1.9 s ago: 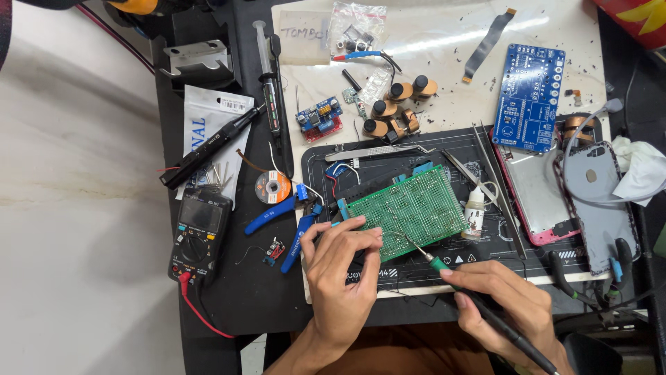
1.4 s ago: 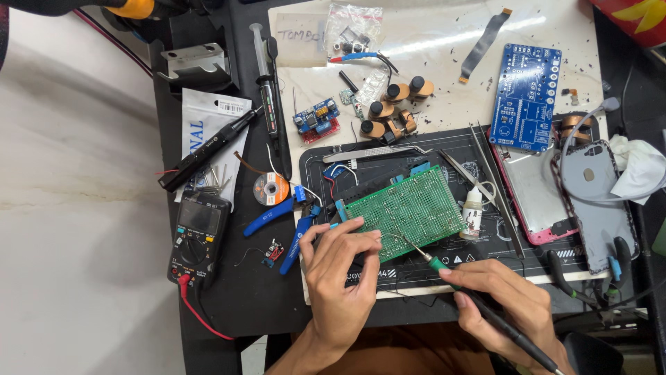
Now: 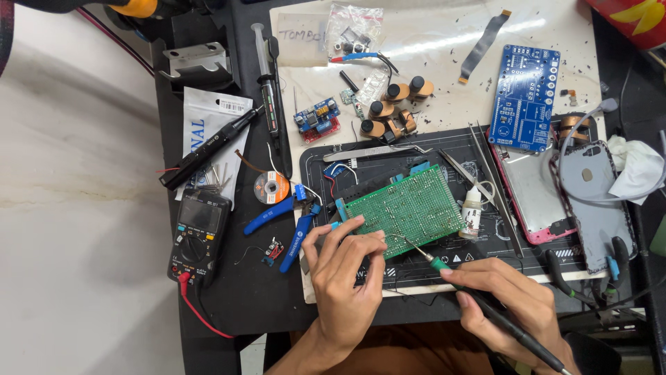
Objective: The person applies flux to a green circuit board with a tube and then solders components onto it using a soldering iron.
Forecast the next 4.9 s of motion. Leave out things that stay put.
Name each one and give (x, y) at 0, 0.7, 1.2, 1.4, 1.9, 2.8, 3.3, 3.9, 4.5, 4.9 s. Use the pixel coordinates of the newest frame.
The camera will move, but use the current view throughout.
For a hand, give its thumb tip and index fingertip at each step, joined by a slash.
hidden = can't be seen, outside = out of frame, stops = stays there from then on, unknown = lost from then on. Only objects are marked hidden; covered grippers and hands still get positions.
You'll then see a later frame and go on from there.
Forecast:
soldering iron with black handle and green collar: (479, 301) (479, 303) (480, 304) (479, 305) (477, 309) (473, 312) (497, 303) stops
short piece of solder wire: (394, 235) (396, 238) (398, 240) (399, 240) (397, 242) (385, 228) (412, 229) (416, 232) stops
left hand: (380, 247)/(379, 249) (381, 252)/(382, 251) (382, 253)/(384, 253) (384, 254)/(385, 252) (381, 252)/(382, 254) (367, 244)/(373, 229) (394, 243)/(398, 225) (402, 249)/(404, 229) (400, 248)/(402, 234) (399, 247)/(401, 234)
right hand: (463, 293)/(455, 271) (462, 295)/(456, 275) (465, 296)/(459, 274) (464, 298)/(458, 276) (459, 301)/(451, 279) (456, 301)/(451, 280) (482, 294)/(477, 272) stops

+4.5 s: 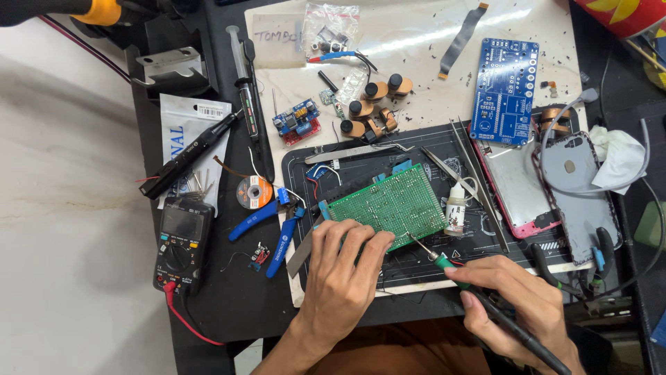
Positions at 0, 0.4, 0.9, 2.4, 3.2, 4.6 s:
left hand: (385, 248)/(386, 234) (384, 247)/(385, 235) (384, 247)/(385, 233) (382, 246)/(382, 230) (378, 236)/(379, 226) (378, 242)/(381, 230)

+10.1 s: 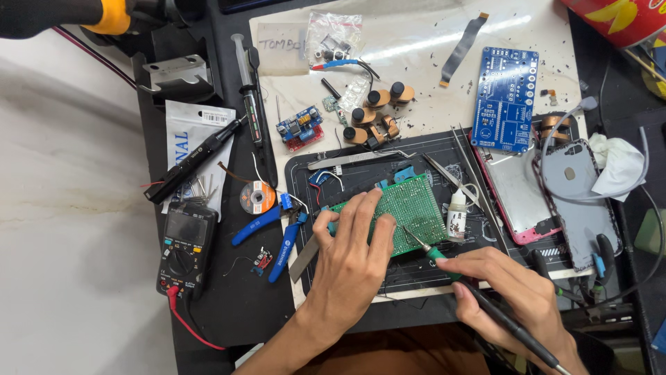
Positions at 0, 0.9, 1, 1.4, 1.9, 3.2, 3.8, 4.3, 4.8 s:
left hand: (389, 235)/(386, 222) (389, 232)/(385, 219) (388, 233)/(384, 219) (389, 233)/(386, 219) (390, 232)/(387, 216) (375, 223)/(382, 209) (376, 225)/(378, 219) stops

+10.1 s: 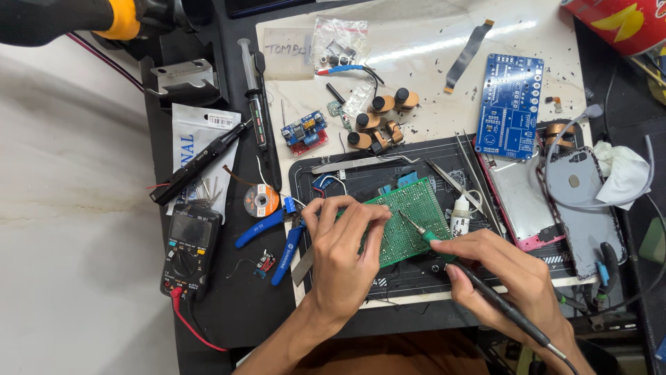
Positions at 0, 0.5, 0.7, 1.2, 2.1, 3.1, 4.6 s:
soldering iron with black handle and green collar: (470, 276) (471, 276) (472, 278) (473, 279) (474, 284) (477, 282) (527, 252)
short piece of solder wire: (395, 214) (396, 215) (397, 216) (399, 219) (387, 220) (383, 220) hidden
left hand: (384, 221)/(383, 216) (386, 226)/(386, 220) (388, 224)/(386, 220) (391, 230)/(394, 222) (372, 225)/(370, 210) (373, 233)/(370, 215) (426, 267)/(404, 180)
right hand: (453, 270)/(443, 241) (455, 270)/(445, 241) (458, 272)/(446, 245) (458, 272)/(446, 245) (458, 278)/(448, 250) (461, 274)/(451, 249) (511, 250)/(521, 224)

